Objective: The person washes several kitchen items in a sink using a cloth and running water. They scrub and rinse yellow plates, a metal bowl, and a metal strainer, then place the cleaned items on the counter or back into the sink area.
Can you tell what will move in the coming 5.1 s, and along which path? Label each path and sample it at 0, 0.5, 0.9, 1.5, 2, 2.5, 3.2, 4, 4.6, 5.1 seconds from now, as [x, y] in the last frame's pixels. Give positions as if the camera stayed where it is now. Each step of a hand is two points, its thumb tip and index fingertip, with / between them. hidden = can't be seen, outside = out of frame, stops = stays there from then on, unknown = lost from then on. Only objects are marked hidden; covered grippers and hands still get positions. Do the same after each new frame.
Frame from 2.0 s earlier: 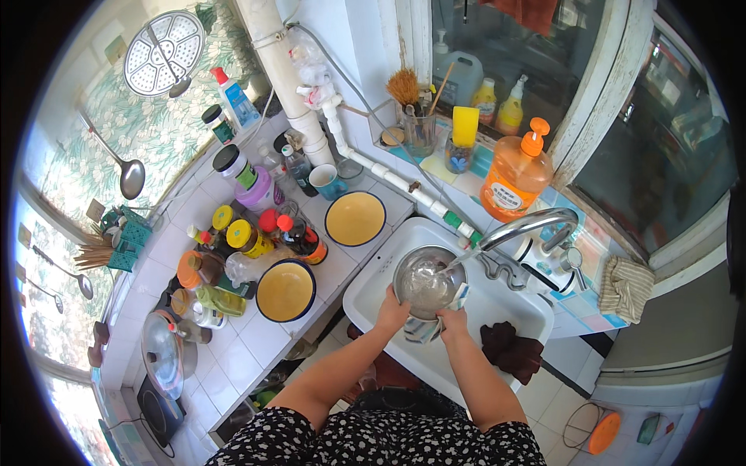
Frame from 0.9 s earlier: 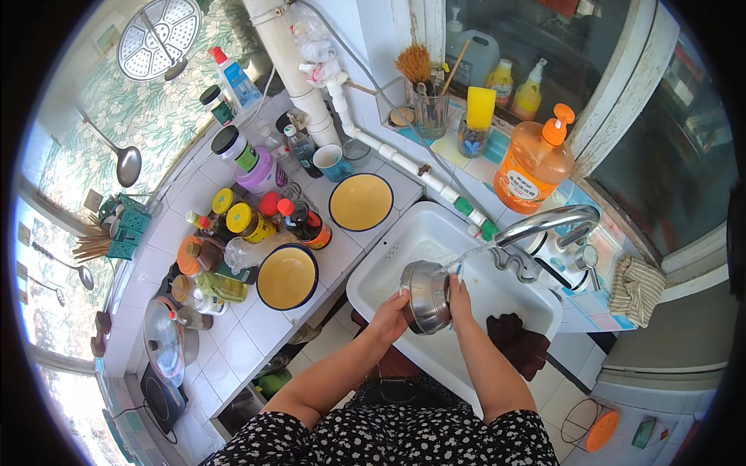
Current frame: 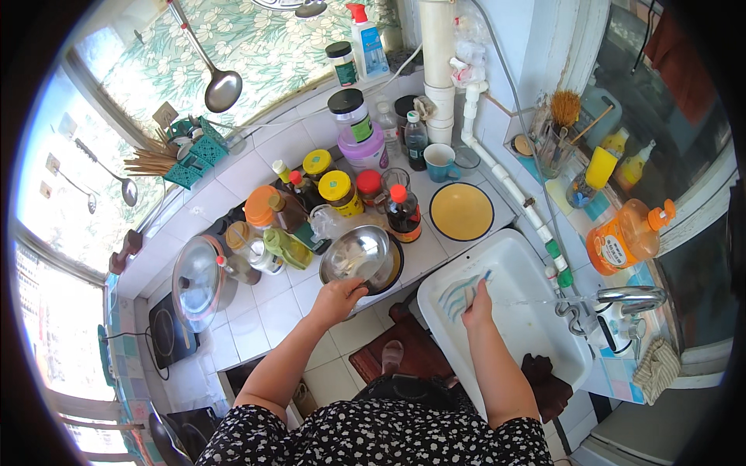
stainless steel bowl: [357, 259] [369, 262] [369, 262] [369, 262] [369, 262] [369, 262] [369, 262] [369, 262] [379, 264] [386, 265]
yellow enamel bowl with blue rim: [462, 211] [464, 212] [473, 260] [518, 320] [515, 301] [510, 323] [495, 284] [355, 258] [361, 254] [349, 255]
blue and white striped dishcloth: [459, 298] [459, 263] [462, 309] [539, 317] [512, 313] [521, 315] [509, 320] [469, 320] [463, 299] [463, 299]
left hand: [365, 291]/[361, 287] [371, 303]/[377, 282] [444, 291]/[428, 266] [488, 295]/[501, 308] [484, 287]/[490, 293] [493, 307]/[488, 295] [465, 270]/[471, 271] [353, 286]/[355, 279] [345, 272]/[338, 266] [336, 282]/[334, 276]
right hand: [482, 278]/[471, 277] [474, 233]/[477, 238] [478, 291]/[479, 283] [524, 332]/[526, 317] [495, 328]/[497, 313] [514, 327]/[513, 312] [519, 315]/[516, 304] [479, 308]/[480, 307] [387, 260]/[404, 255] [408, 251]/[416, 256]

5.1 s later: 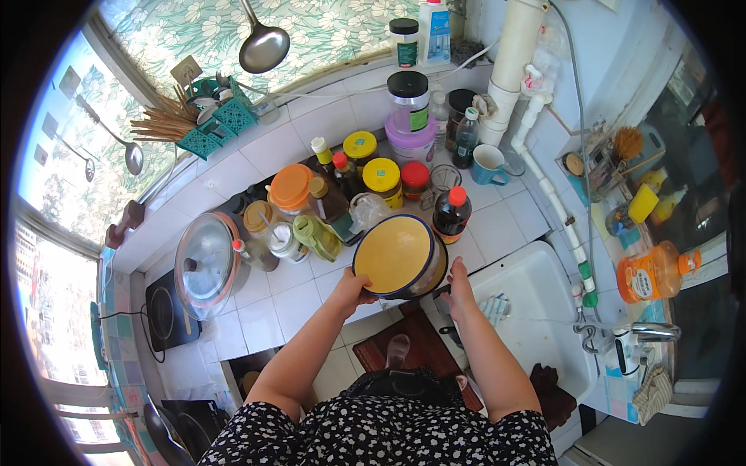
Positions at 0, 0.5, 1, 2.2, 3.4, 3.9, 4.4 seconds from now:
stainless steel bowl: [429, 268] hidden hidden hidden [597, 367] [576, 333] [561, 382]
yellow enamel bowl with blue rim: [394, 254] [345, 287] [404, 277] [523, 322] [564, 387] [559, 333] [548, 372]
nested yellow enamel bowls with blue rims: [436, 277] [434, 268] [475, 268] [561, 333] [564, 402] [552, 364] [536, 357]
left hand: [371, 280]/[367, 271] [315, 304]/[309, 283] [385, 292]/[380, 272] [524, 332]/[522, 308] [558, 362]/[588, 339] [523, 348]/[529, 314] [504, 368]/[506, 367]
right hand: [454, 256]/[455, 259] [454, 288]/[451, 280] [496, 293]/[493, 281] [556, 357]/[558, 337] [577, 387]/[607, 379] [557, 372]/[582, 351] [576, 365]/[568, 354]

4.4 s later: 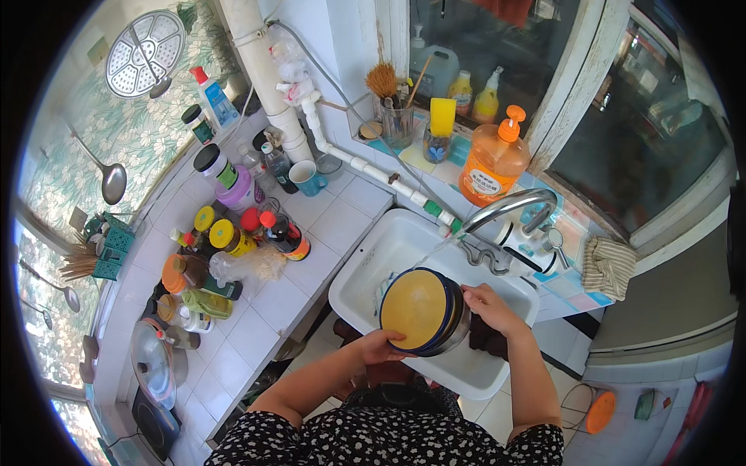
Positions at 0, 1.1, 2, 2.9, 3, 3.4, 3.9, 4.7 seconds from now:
stainless steel bowl: [458, 318] [491, 318] hidden hidden hidden hidden hidden hidden
yellow enamel bowl with blue rim: [450, 316] [478, 311] hidden hidden hidden hidden hidden hidden
nested yellow enamel bowls with blue rims: [416, 310] [448, 309] [364, 361] outside outside outside outside outside
left hand: [405, 334]/[414, 333] [440, 337]/[450, 333] [349, 393]/[341, 370] outside outside outside outside outside
right hand: [466, 294]/[459, 289] [546, 253]/[547, 263] [392, 365]/[401, 321] [268, 465]/[260, 459] [281, 462]/[273, 457] [315, 465]/[302, 462] outside outside

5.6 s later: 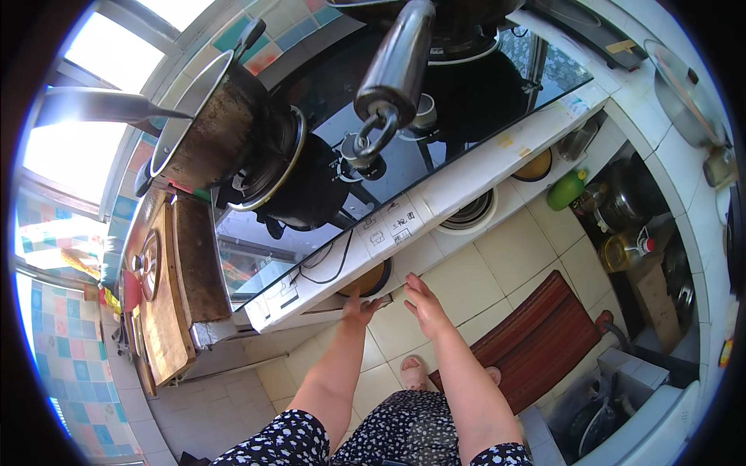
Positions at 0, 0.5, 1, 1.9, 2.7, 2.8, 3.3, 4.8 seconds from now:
nested yellow enamel bowls with blue rims: [365, 278] [302, 315] hidden hidden hidden hidden hidden hidden
steel pot with black handles: [210, 126] [210, 126] [205, 127] [251, 111] [170, 75] [162, 23] hidden hidden
long-handled metal skimmer: [146, 110] [146, 110] [146, 110] [167, 126] hidden hidden hidden hidden
left hand: [357, 288]/[360, 296] [270, 269]/[284, 260] [168, 186]/[185, 182] [182, 151]/[191, 147] [89, 142]/[117, 117] [52, 134]/[92, 89] unknown
right hand: [407, 288]/[411, 275] [340, 239]/[327, 237] [293, 20]/[316, 49] [314, 10]/[310, 31] unknown

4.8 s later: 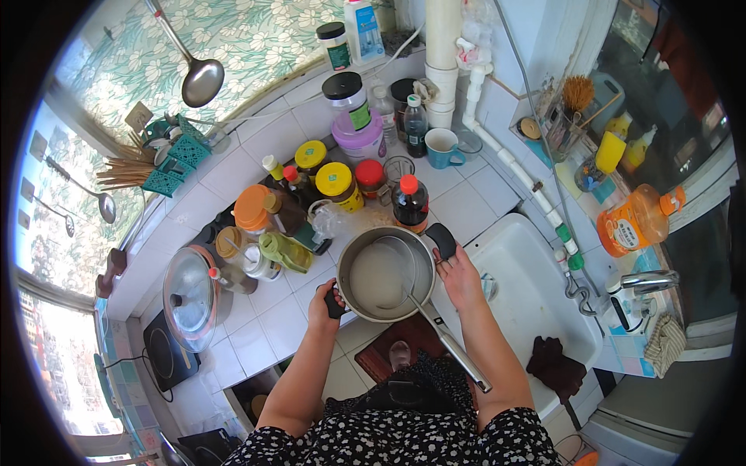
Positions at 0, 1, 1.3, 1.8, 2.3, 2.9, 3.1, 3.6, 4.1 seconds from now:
blue and white striped dishcloth: [488, 287] [471, 300] [476, 312] [515, 341] [503, 321] [470, 314] [470, 314] [471, 315] hidden
long-handled metal skimmer: [427, 316] [441, 303] stops
left hand: [329, 282]/[334, 280] [418, 339]/[423, 341] [459, 332]/[450, 318] [518, 330]/[520, 335] [509, 320]/[496, 322] [472, 316]/[463, 316] stops
right hand: [460, 248]/[448, 242] [459, 325]/[464, 318] [485, 315]/[488, 309] [529, 330]/[538, 318] [512, 307]/[504, 308] [489, 302]/[489, 299] [482, 299]/[482, 296] stops

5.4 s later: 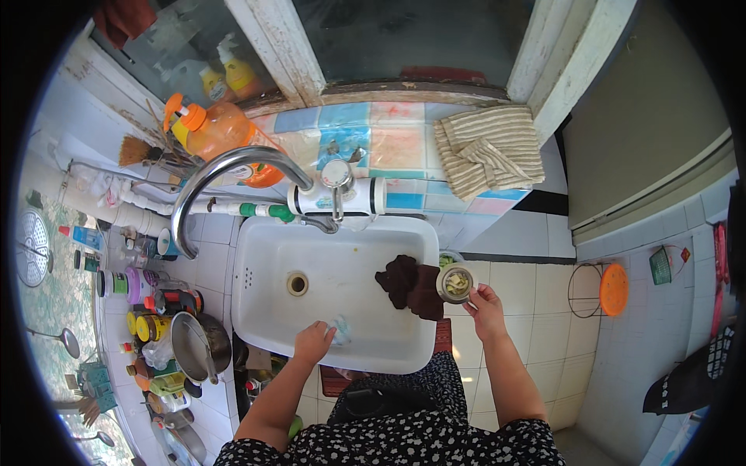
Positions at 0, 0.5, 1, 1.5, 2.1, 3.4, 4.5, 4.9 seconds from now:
blue and white striped dishcloth: [340, 332] [350, 333] [335, 316] [311, 330] [286, 304] [285, 316] [277, 322] [280, 320]
small metal sink strainer: [455, 284] [477, 300] [461, 286] [308, 287] [249, 266] [255, 285] [253, 292] [263, 289]
chrome faucet lever: [337, 196] [337, 196] [337, 196] [337, 196] [350, 171] [316, 192] stops
left hand: [334, 331]/[324, 332] [342, 335]/[332, 336] [332, 317]/[330, 299] [307, 291]/[306, 288] [254, 275]/[255, 270] [259, 288]/[264, 283] [253, 289]/[255, 284] [259, 288]/[263, 283]
right hand: [471, 290]/[472, 289] [480, 297]/[483, 298] [477, 287]/[477, 286] [354, 252]/[363, 228] [396, 177]/[363, 157] [265, 271]/[269, 265] [267, 286]/[268, 273] [278, 282]/[278, 271]

